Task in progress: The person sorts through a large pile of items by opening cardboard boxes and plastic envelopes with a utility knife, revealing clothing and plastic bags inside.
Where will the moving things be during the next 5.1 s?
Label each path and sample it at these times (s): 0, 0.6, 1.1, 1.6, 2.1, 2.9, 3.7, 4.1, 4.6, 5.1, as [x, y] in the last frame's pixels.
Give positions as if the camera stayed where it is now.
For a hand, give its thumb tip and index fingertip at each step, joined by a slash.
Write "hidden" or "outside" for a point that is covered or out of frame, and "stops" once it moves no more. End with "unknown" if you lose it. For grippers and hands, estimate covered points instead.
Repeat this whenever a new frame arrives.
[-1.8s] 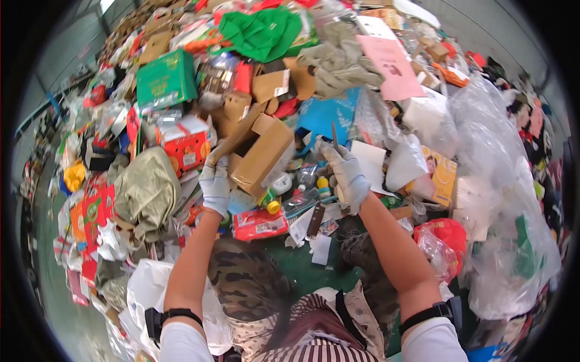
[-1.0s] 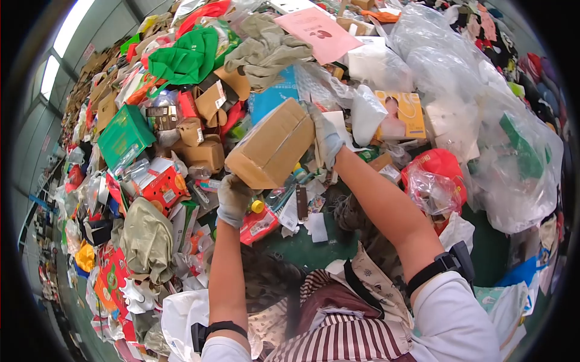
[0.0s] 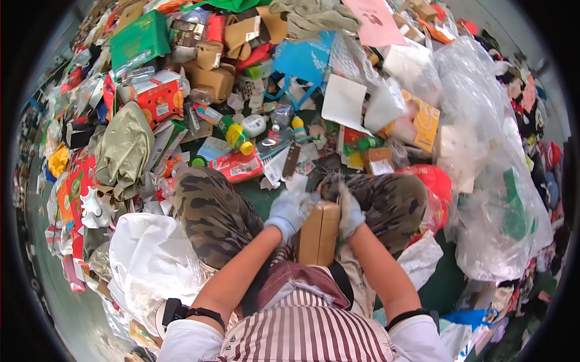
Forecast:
brown cardboard box: [319, 233] [313, 235] [314, 234] [311, 229] [310, 223] [292, 208] [291, 199] [285, 189] [304, 217] [298, 241]
utility knife: [342, 186] [326, 213] [321, 208] [318, 253] [333, 269] hidden [372, 165] [363, 159] [311, 192] [315, 203]
left hand: [311, 199]/[308, 196] [305, 199]/[302, 200] [305, 198]/[301, 199] [312, 209]/[297, 199] [300, 238]/[287, 208] [277, 235]/[289, 204] [310, 227]/[301, 196] [299, 195]/[299, 173] [294, 184]/[295, 170] [307, 217]/[310, 210]
right hand: [340, 179]/[331, 185] [330, 217]/[325, 204] [323, 213]/[327, 211] [310, 249]/[312, 253] [300, 258]/[297, 260] [288, 245]/[289, 241] [376, 130]/[366, 131] [361, 126]/[349, 129] [308, 191]/[321, 174] [298, 218]/[311, 197]

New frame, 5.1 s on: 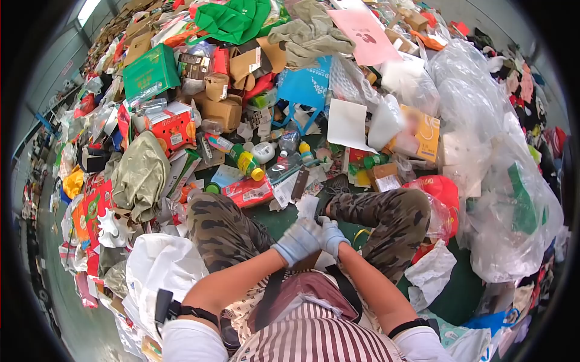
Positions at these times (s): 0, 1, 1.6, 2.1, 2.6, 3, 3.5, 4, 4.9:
brown cardboard box: [308, 258] [304, 240] [304, 244] [289, 224] [291, 202] [289, 200] [286, 196] [289, 190] [267, 111]
utility knife: [321, 221] [328, 241] [328, 242] [344, 232] [305, 246] [303, 245] hidden hidden hidden
left hand: [315, 235]/[317, 228] [316, 254]/[309, 251] [314, 261]/[307, 258] [285, 218]/[283, 215] [262, 193]/[269, 192] [261, 192]/[268, 191] [267, 194]/[268, 194] [283, 187]/[289, 183] [281, 110]/[288, 113]
right hand: [307, 237]/[320, 217] [321, 239]/[326, 236] [326, 244]/[326, 239] [318, 207]/[319, 209] [294, 221]/[296, 221] [292, 222]/[296, 220] [296, 219]/[302, 219] [302, 218]/[320, 198] [301, 122]/[308, 102]

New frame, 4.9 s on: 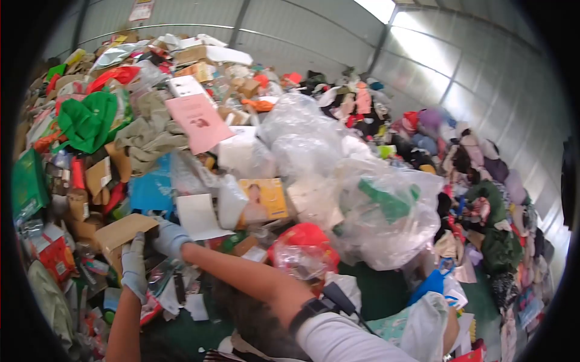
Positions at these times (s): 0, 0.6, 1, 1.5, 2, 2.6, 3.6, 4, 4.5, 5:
brown cardboard box: [127, 237] [117, 235] [102, 250] [102, 238] [100, 255] [102, 240] [113, 267] [123, 276] [130, 257] [127, 247]
utility knife: hidden [161, 260] [160, 276] [126, 275] [147, 272] [171, 266] [173, 265] hidden hidden hidden
left hand: [137, 234]/[143, 233] [97, 239]/[87, 237] [71, 249]/[72, 245] [96, 256]/[81, 245] [84, 261]/[93, 258] [83, 250]/[87, 245] [96, 271]/[101, 265] [103, 269]/[108, 263] [91, 252]/[103, 246] [107, 256]/[111, 249]
right hand: [156, 239]/[156, 218] [138, 236]/[135, 226] [130, 267]/[117, 238] [113, 273]/[103, 241] [130, 257]/[116, 242] [136, 246]/[133, 235] [140, 255]/[129, 241] [138, 249]/[140, 234] [151, 215]/[146, 215] [163, 216]/[155, 217]

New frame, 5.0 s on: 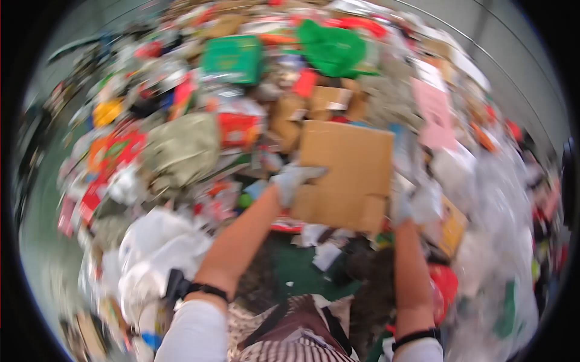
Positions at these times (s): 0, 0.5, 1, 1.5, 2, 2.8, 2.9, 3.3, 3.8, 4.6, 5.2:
brown cardboard box: [344, 176] [154, 198] hidden hidden hidden hidden hidden hidden hidden hidden hidden
red and white carton: [237, 125] [237, 125] [237, 125] [246, 118] [254, 130] [360, 264] [353, 283] [337, 284] [333, 285] [325, 285] [325, 283]
utility knife: hidden hidden [345, 244] [341, 208] [343, 216] [412, 243] [404, 260] [396, 261] [395, 264] [349, 254] [348, 268]
left hand: [325, 169]/[328, 165] [135, 208]/[138, 203] [163, 172]/[168, 171] [237, 118]/[239, 107] [244, 138]/[245, 134] [330, 307]/[343, 309] [320, 327]/[332, 329] [335, 247]/[341, 224] [344, 249]/[344, 227] [329, 235]/[329, 227] [328, 234]/[327, 228]
right hand: [393, 177]/[384, 172] [333, 221]/[331, 228] [327, 233]/[326, 234] [328, 204]/[324, 209] [327, 209]/[322, 209] [411, 213]/[400, 216] [390, 238]/[386, 232] [376, 257]/[376, 236] [376, 255]/[376, 235] [346, 247]/[341, 249] [337, 239]/[337, 243]

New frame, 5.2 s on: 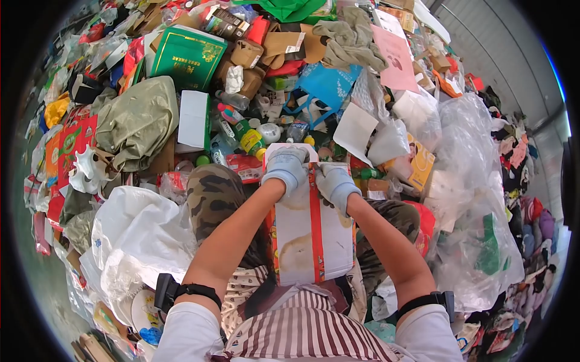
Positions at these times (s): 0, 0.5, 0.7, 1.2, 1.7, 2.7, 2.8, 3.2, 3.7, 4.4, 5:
red and white carton: [313, 222] [313, 223] [314, 224] [330, 218] [329, 217] [329, 216] [328, 214] [328, 216] [307, 212] [326, 181] [307, 113]
utility knife: [333, 201] [352, 249] [360, 279] [362, 157] [324, 161] [323, 167] [323, 162] [348, 162] [381, 151] [387, 155] hidden
left hand: [306, 167]/[304, 162] [306, 168]/[307, 163] [309, 174]/[311, 160] [307, 182]/[314, 161] [307, 182]/[309, 164] [309, 185]/[307, 167] [311, 183]/[308, 163] [328, 197]/[315, 179] [294, 154]/[283, 159] [270, 153]/[266, 159] [253, 103]/[246, 98]
right hand: [317, 171]/[317, 176] [319, 234]/[321, 242] [322, 262]/[325, 263] [359, 162]/[353, 156] [329, 162]/[323, 157] [334, 166]/[330, 161] [337, 162]/[334, 159] [355, 165]/[352, 162] [374, 157]/[373, 154] [378, 166]/[380, 147] [343, 171]/[345, 141]

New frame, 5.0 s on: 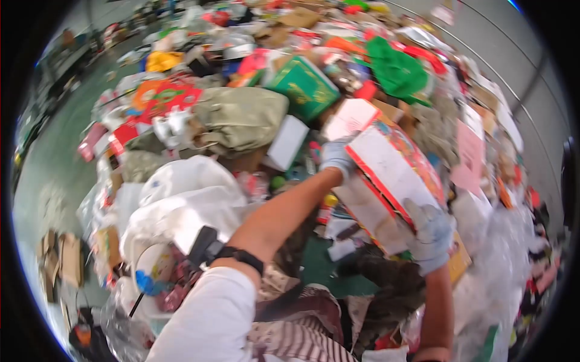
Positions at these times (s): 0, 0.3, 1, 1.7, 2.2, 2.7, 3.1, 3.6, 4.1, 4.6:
red and white carton: [388, 176] [380, 152] [446, 293] [468, 280] [471, 322] hidden hidden hidden hidden hidden
utility knife: hidden hidden hidden [430, 300] [438, 313] [445, 324] [450, 332] [398, 210] [414, 169] [407, 201]
blue tote bag: [404, 164] [404, 164] [404, 164] [404, 164] [404, 164] [404, 164] [404, 164] [404, 164] [414, 164] [398, 211]
left hand: [348, 153]/[344, 147] [315, 140]/[315, 132] [436, 245]/[441, 234] [441, 243]/[450, 226] [451, 290]/[467, 274] [408, 215]/[408, 209] [398, 188]/[397, 185] [370, 175]/[369, 179] [346, 202]/[347, 206] [391, 187]/[391, 168]
right hand: [400, 223]/[409, 201] [452, 183]/[459, 176] [449, 342]/[436, 358] [460, 302]/[453, 300] [444, 346]/[444, 340] unknown

